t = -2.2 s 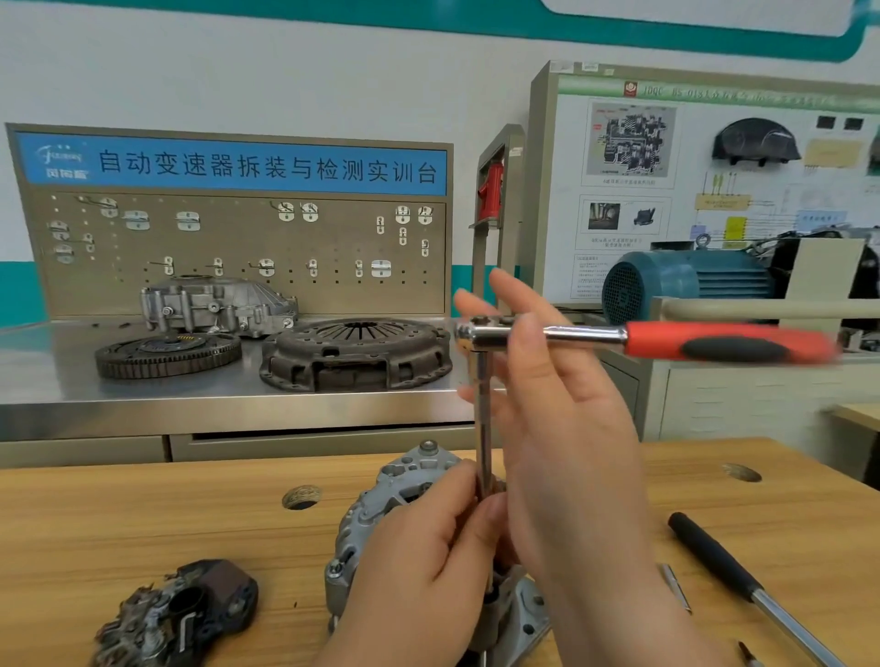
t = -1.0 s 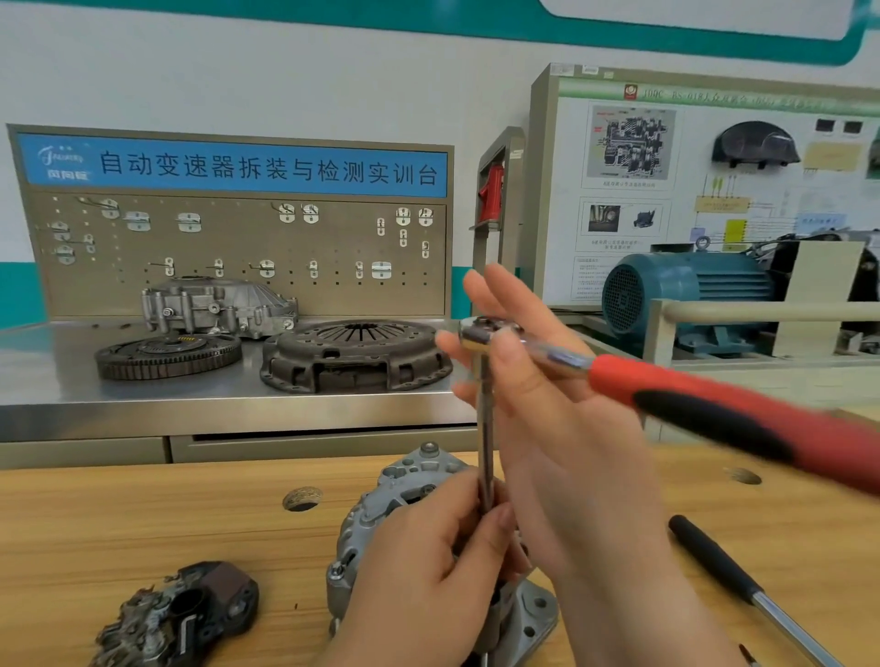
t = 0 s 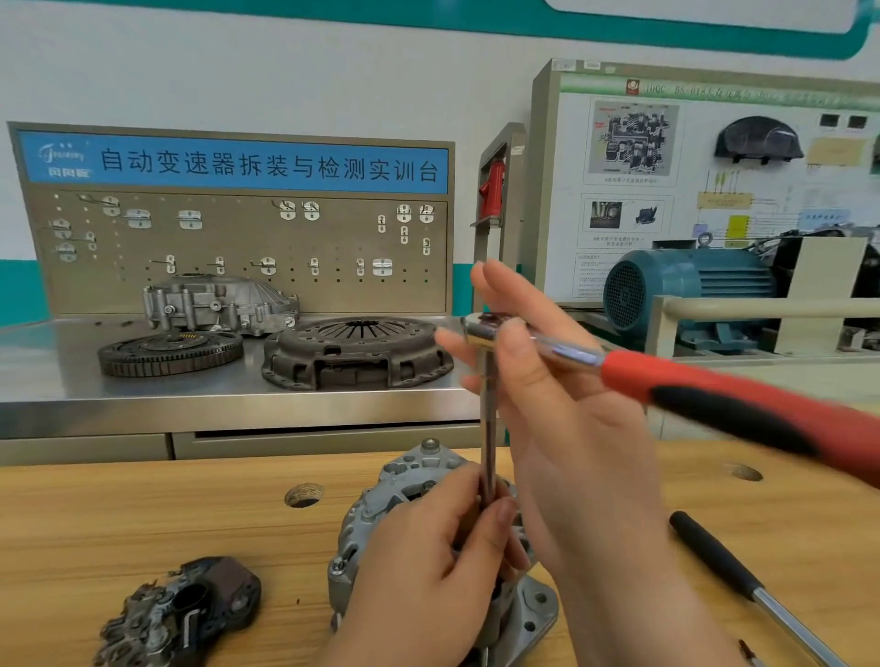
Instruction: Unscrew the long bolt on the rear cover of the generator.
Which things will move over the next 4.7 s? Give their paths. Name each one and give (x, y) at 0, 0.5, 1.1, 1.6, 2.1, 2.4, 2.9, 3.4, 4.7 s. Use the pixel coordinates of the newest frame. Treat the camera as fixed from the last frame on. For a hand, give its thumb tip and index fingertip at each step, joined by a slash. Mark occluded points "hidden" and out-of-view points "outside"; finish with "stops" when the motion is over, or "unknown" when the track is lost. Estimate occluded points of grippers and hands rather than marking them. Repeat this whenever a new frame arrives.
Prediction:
red-handled ratchet wrench with extension and socket: (588, 359) (598, 363) (615, 342) (608, 336) (613, 337) (568, 379) (573, 382) (566, 380) (590, 329)
right hand: (493, 317)/(480, 259) (505, 320)/(477, 274) (540, 315)/(482, 275) (553, 301)/(482, 283) (552, 313)/(482, 287) (461, 337)/(472, 252) (472, 345)/(465, 259) (470, 338)/(465, 257) (552, 319)/(447, 297)

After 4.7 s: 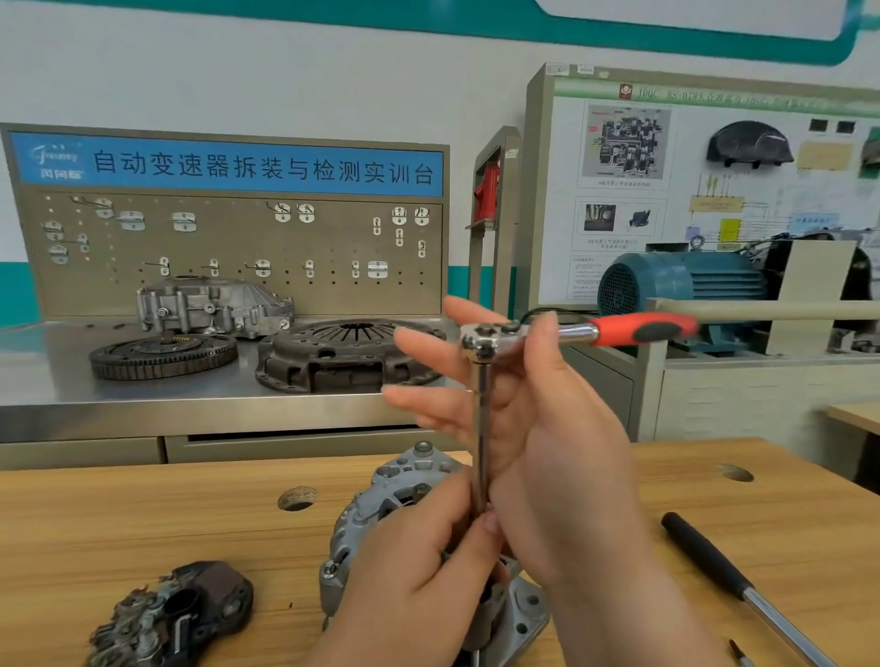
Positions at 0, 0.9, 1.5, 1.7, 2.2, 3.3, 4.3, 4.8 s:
red-handled ratchet wrench with extension and socket: (577, 333) (581, 365) (586, 338) (575, 330) (573, 333) (419, 241) (485, 263) (481, 264)
left hand: (506, 515)/(525, 480) (506, 513)/(520, 485) (504, 515)/(521, 482) (499, 510)/(520, 492) (503, 510)/(525, 501) (411, 430)/(434, 441) (433, 450)/(472, 462) (428, 455)/(468, 461)
right hand: (539, 323)/(436, 301) (493, 319)/(446, 291) (528, 310)/(451, 293) (520, 320)/(450, 297) (523, 314)/(453, 301) (464, 570)/(492, 565) (455, 556)/(477, 569) (437, 553)/(462, 559)

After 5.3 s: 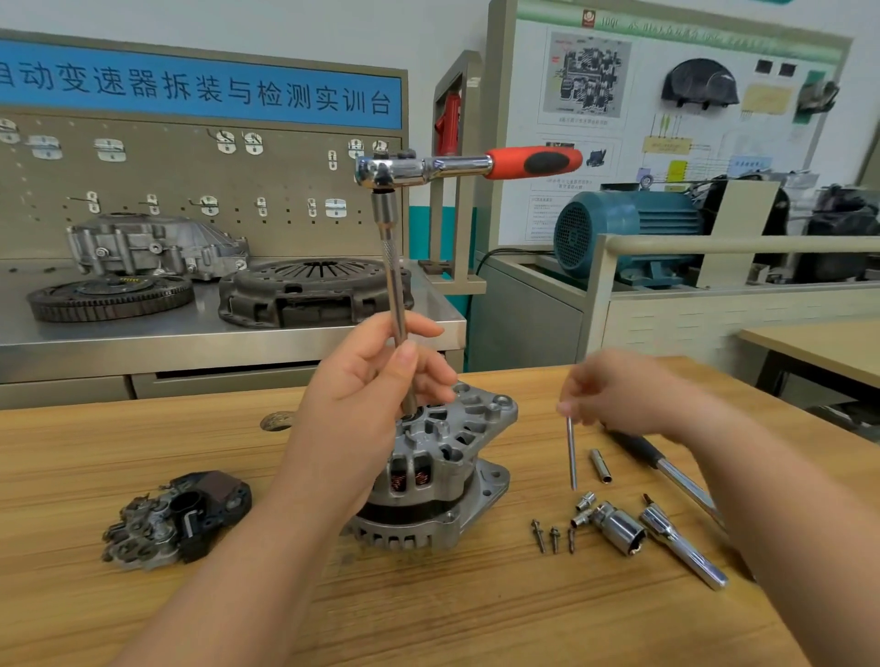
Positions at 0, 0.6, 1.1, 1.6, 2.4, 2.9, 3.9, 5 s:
red-handled ratchet wrench with extension and socket: (465, 165) (502, 202) (523, 213) (514, 260) (500, 280) (581, 262) (568, 278) (502, 253)
silver generator (alternator): (419, 468) (419, 468) (419, 468) (419, 468) (403, 459) stops
long steel bolt: (572, 451) (580, 487) (535, 472) hidden hidden hidden hidden hidden
left hand: (411, 343)/(452, 336) (406, 350)/(446, 332) (412, 353)/(434, 332) (329, 366)/(342, 372) (323, 455)/(332, 443) (401, 464)/(385, 497) (379, 455)/(359, 485) (378, 451)/(352, 483)
right hand: (550, 406)/(562, 416) (574, 451)/(597, 461) (453, 173)/(428, 148) (425, 206)/(398, 199) (408, 231)/(390, 237) (473, 220)/(463, 233) (468, 240)/(456, 250) (440, 230)/(421, 257)

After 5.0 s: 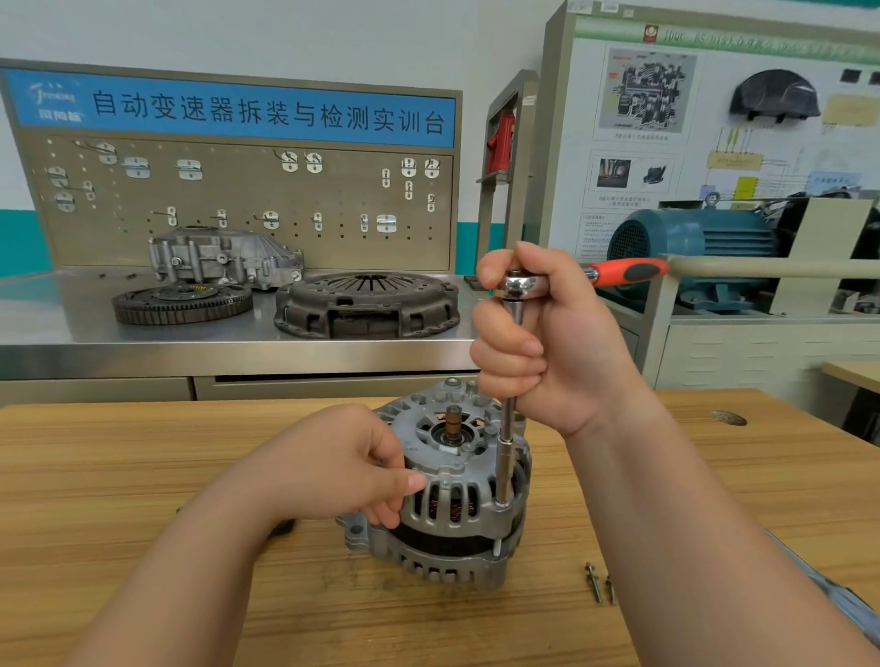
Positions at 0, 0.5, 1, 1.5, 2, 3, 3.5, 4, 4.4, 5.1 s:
red-handled ratchet wrench with extension and socket: (575, 276) (583, 284) (609, 313) (606, 290) (595, 285) (583, 282) (609, 287) (596, 281) (604, 282) (608, 287)
left hand: (426, 475)/(399, 507) (500, 440)/(519, 451) (517, 436)/(524, 446) (506, 441)/(521, 447) (505, 438)/(526, 445) (514, 435)/(535, 436) (517, 436)/(537, 436) (508, 446)/(527, 449) (513, 437)/(533, 434) (513, 446)/(535, 437)
right hand: (506, 250)/(488, 279) (506, 237)/(460, 277) (525, 260)/(497, 270) (542, 256)/(491, 239) (563, 268)/(487, 249) (563, 271)/(487, 254) (562, 262)/(504, 244) (554, 259)/(513, 236) (576, 265)/(504, 243) (557, 256)/(514, 228)

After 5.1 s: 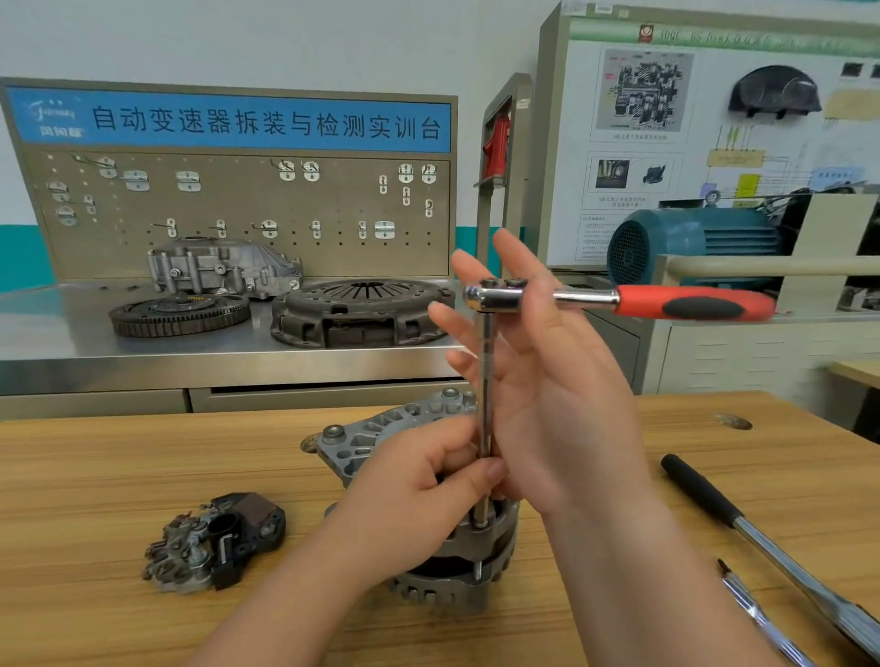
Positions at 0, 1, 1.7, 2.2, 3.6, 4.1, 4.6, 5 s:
right hand: (530, 265)/(487, 236) (562, 278)/(495, 250) (542, 269)/(484, 248) (512, 269)/(488, 232) (545, 263)/(496, 240) (549, 268)/(493, 243) (559, 273)/(493, 249) (552, 273)/(479, 255)

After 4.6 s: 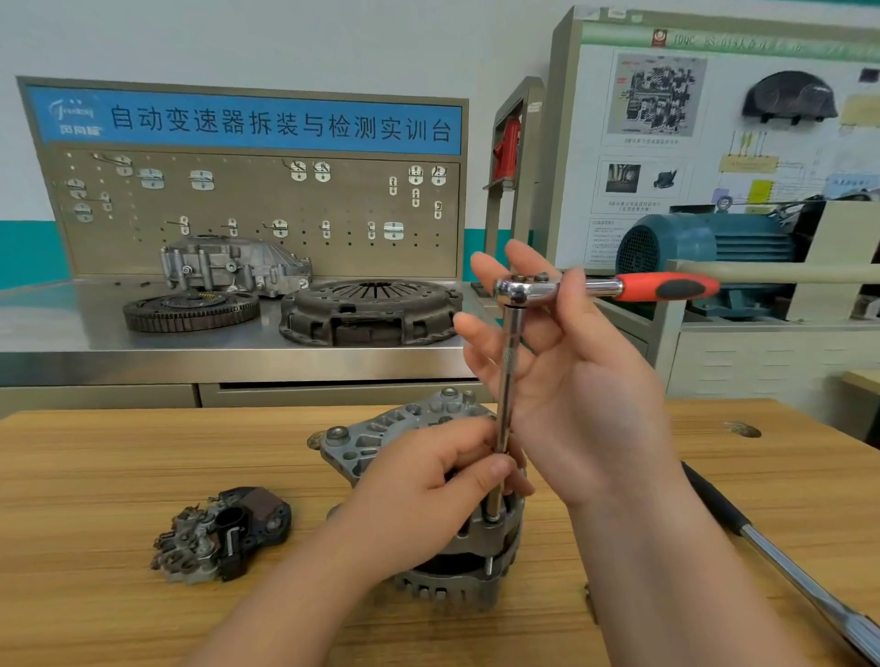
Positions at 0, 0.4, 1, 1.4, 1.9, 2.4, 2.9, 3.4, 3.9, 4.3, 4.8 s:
red-handled ratchet wrench with extension and socket: (600, 286) (586, 283) (587, 282) (608, 296) (599, 286) (587, 319) (601, 295) (598, 287) (595, 287) (605, 287) (595, 279)
right hand: (569, 274)/(503, 249) (561, 273)/(489, 255) (559, 273)/(501, 243) (538, 273)/(507, 247) (574, 274)/(505, 255) (510, 292)/(498, 232) (524, 279)/(508, 240) (530, 276)/(512, 233) (530, 278)/(510, 243) (561, 271)/(521, 244) (570, 271)/(524, 249)

